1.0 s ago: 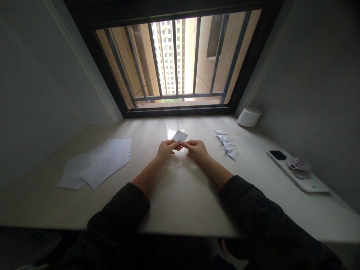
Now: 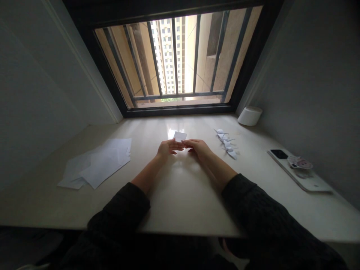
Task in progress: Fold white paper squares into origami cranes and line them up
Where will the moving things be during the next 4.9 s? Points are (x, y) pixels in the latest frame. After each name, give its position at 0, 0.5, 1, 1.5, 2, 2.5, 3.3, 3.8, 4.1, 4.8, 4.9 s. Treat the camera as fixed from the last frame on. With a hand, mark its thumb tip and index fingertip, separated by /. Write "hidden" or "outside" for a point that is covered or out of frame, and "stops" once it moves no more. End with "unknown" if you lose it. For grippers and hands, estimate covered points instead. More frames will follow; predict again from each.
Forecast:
left hand: (175, 138)/(182, 145) (173, 136)/(179, 144) (170, 131)/(176, 137) (181, 140)/(182, 142) (178, 140)/(177, 137) (180, 140)/(176, 134) (182, 141)/(182, 139) (181, 140)/(181, 139) stops
right hand: (183, 141)/(182, 144) (181, 142)/(181, 145) (185, 140)/(184, 145) (188, 137)/(188, 142) (181, 150)/(181, 139) (183, 148)/(181, 139) (187, 138)/(186, 140) (186, 141)/(185, 138) (186, 140)/(186, 140) stops

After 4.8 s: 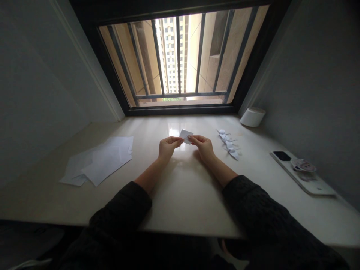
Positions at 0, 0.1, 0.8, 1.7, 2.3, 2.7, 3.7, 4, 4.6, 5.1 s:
left hand: (183, 140)/(181, 139) (183, 140)/(181, 139) (183, 141)/(181, 140) (184, 140)/(178, 132) (184, 140)/(179, 136) (184, 141)/(178, 137) (186, 142)/(183, 139) (185, 142)/(183, 139) (184, 140)/(180, 135) (187, 143)/(183, 136)

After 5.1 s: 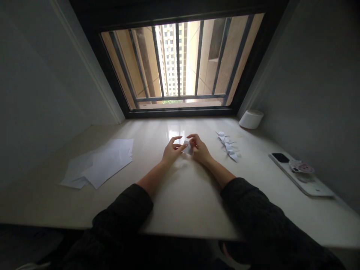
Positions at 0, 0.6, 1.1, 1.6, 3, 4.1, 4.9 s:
folded white paper square: (186, 146) (184, 145) (181, 140) (181, 137) stops
left hand: (187, 145)/(182, 138) (184, 144)/(179, 142) (180, 139)/(181, 137) (182, 136)/(182, 133) (180, 135)/(179, 136) (179, 135)/(177, 137) (180, 135)/(172, 137)
right hand: (191, 144)/(188, 139) (186, 144)/(187, 138) (184, 140)/(184, 140) stops

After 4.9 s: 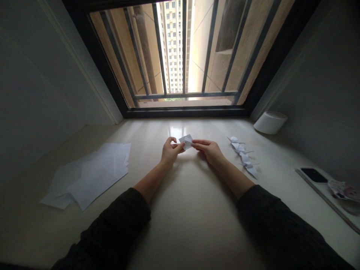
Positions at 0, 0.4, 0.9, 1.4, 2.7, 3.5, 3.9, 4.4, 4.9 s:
left hand: (186, 142)/(176, 143) (188, 143)/(178, 144) (188, 143)/(179, 145) (184, 141)/(175, 144) (184, 141)/(177, 139) (190, 146)/(187, 137) (188, 145)/(188, 142) (187, 143)/(185, 142) (186, 142)/(185, 142)

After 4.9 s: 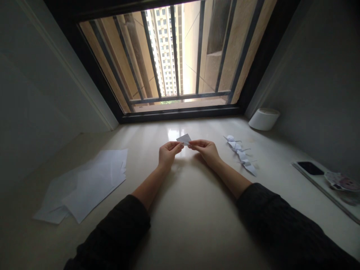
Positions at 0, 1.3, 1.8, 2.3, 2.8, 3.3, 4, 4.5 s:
folded white paper square: (184, 140) (183, 141) (184, 140) (184, 141) (183, 143) (182, 148) (185, 145) (186, 144)
right hand: (190, 146)/(190, 143) (189, 146)/(191, 144) (190, 144)/(192, 141) (188, 147)/(189, 142) (188, 148)/(190, 139) (184, 154)/(182, 144) (187, 149)/(185, 142) (190, 144)/(188, 144)

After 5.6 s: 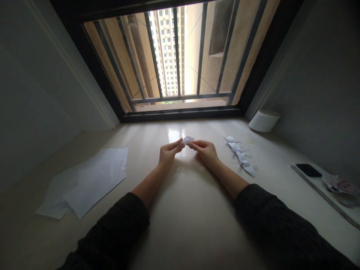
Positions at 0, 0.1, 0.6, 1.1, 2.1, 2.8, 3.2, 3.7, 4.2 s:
left hand: (184, 145)/(182, 139) (183, 144)/(181, 139) (183, 144)/(181, 139) (183, 144)/(182, 139) (185, 146)/(185, 147) (188, 147)/(191, 147) (186, 145)/(188, 147) stops
right hand: (189, 144)/(190, 144) (189, 144)/(189, 144) (189, 145)/(190, 144) (189, 146)/(192, 143) (190, 145)/(199, 146) (194, 142)/(202, 143) (191, 143)/(197, 142) stops

